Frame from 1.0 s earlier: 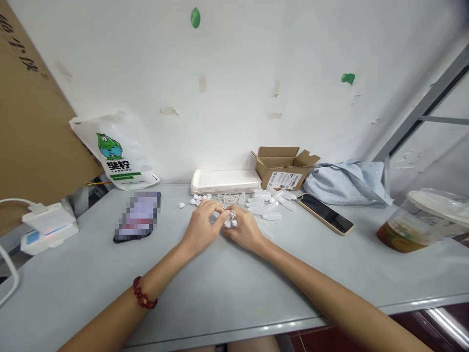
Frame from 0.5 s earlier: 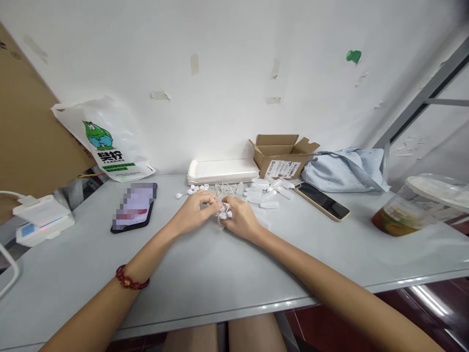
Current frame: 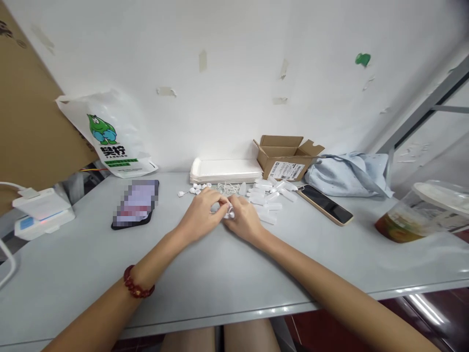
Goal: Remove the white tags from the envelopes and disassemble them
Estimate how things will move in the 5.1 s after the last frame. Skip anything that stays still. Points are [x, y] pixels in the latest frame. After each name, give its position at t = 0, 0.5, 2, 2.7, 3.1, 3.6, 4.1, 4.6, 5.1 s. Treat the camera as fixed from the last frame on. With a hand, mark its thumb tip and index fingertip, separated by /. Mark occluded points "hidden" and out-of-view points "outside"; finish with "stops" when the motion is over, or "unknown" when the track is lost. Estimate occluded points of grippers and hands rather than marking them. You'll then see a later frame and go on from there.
handful of small white caps: hidden hidden hidden hidden hidden hidden [195, 199] [213, 210] hidden
left hand: [227, 205]/[228, 209] [229, 208]/[226, 214] [223, 209]/[215, 219] [223, 211]/[216, 218] [221, 211]/[216, 216] [221, 207]/[211, 223] [198, 192]/[197, 195] [225, 213]/[229, 207] [225, 208]/[221, 216]
right hand: [227, 215]/[224, 207] [227, 212]/[226, 204] [230, 217]/[227, 206] [229, 218]/[227, 204] [223, 218]/[226, 210] [225, 218]/[224, 210] [226, 213]/[231, 188] [225, 223]/[224, 189] [229, 217]/[227, 204]

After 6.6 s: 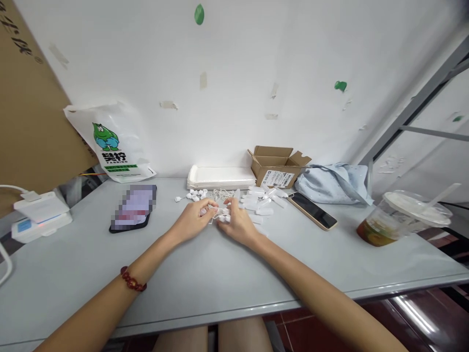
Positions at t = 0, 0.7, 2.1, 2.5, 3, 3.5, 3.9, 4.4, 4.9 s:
handful of small white caps: hidden hidden [192, 203] [208, 219] [208, 215] [206, 214] hidden hidden hidden
left hand: [217, 208]/[218, 211] [217, 208]/[213, 216] [200, 189]/[203, 195] [222, 222]/[221, 225] [223, 217]/[223, 217] [221, 212]/[206, 224] [221, 213]/[207, 225] [222, 215]/[212, 225] [220, 214]/[211, 227]

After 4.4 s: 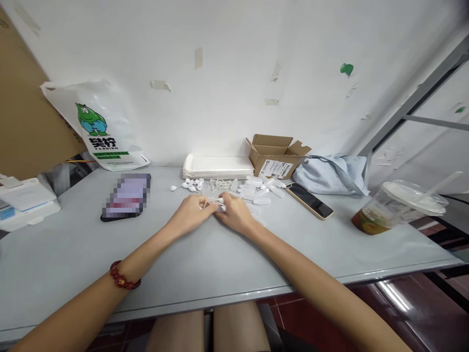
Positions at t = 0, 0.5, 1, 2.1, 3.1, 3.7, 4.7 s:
handful of small white caps: hidden hidden [209, 211] [202, 205] [204, 203] [205, 204] [200, 200]
left hand: [219, 205]/[208, 214] [216, 204]/[208, 217] [214, 206]/[207, 217] [216, 207]/[218, 203] [214, 204]/[211, 209] [217, 200]/[213, 206] [218, 196]/[213, 205]

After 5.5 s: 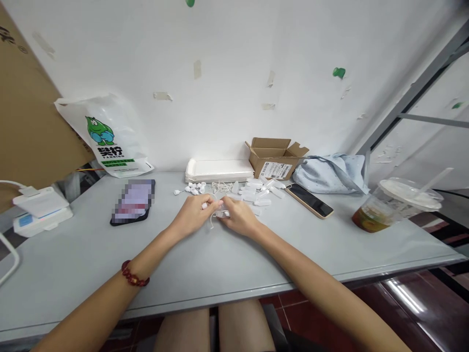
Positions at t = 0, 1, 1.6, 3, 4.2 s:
handful of small white caps: [204, 205] [196, 204] [213, 209] [211, 208] [207, 221]
left hand: [222, 201]/[214, 212] [206, 188]/[208, 196] [222, 207]/[227, 201] [225, 210]/[219, 215] [225, 207]/[219, 221]
right hand: [222, 215]/[221, 207] [226, 210]/[226, 202] [225, 210]/[226, 205] [229, 211]/[228, 201] [230, 211]/[227, 201]

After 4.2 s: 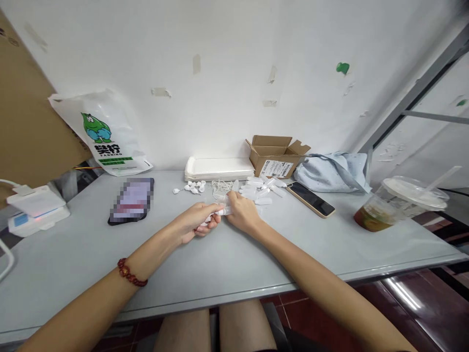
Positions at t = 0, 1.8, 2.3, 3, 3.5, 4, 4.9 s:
bunch of small clear plastic tubes: [225, 207] [222, 203] [222, 203] [223, 203] [223, 203] [231, 195] [234, 191]
handful of small white caps: [206, 221] [190, 188] [195, 190] stops
single small white cap: [176, 191] [176, 191] [176, 191] [176, 191] [192, 195] hidden hidden
left hand: [225, 206]/[218, 221] [180, 176]/[188, 175] [186, 178]/[197, 173] [192, 193]/[188, 189] [197, 199]/[194, 187] [195, 200]/[188, 187] [197, 197]/[191, 185]
right hand: [230, 210]/[227, 201] [228, 208]/[229, 200] [229, 208]/[230, 201] [229, 208]/[229, 200] [229, 208]/[230, 201] [229, 202]/[234, 198] [228, 200]/[234, 200]

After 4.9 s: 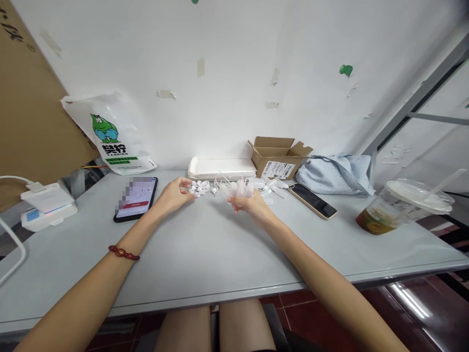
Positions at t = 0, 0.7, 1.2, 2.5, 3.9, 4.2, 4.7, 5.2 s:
bunch of small clear plastic tubes: [236, 192] [228, 202] [226, 203] [228, 201] [229, 205] [232, 200] [227, 204] [229, 201]
thin white plastic strips: hidden [214, 193] [207, 189] [208, 200] [215, 198] [204, 187] [212, 200] [208, 193]
left hand: [200, 197]/[194, 185] [222, 191]/[222, 205] [209, 184]/[211, 192] [223, 206]/[213, 207] [224, 201]/[223, 205] [215, 188]/[211, 195] [222, 202]/[216, 210] [215, 200]/[212, 206]
right hand: [229, 200]/[235, 200] [219, 213]/[221, 210] [223, 214]/[228, 214] [220, 215]/[221, 204] [224, 212]/[228, 209] [231, 207]/[231, 203] [231, 208]/[227, 202] [235, 205]/[230, 197]

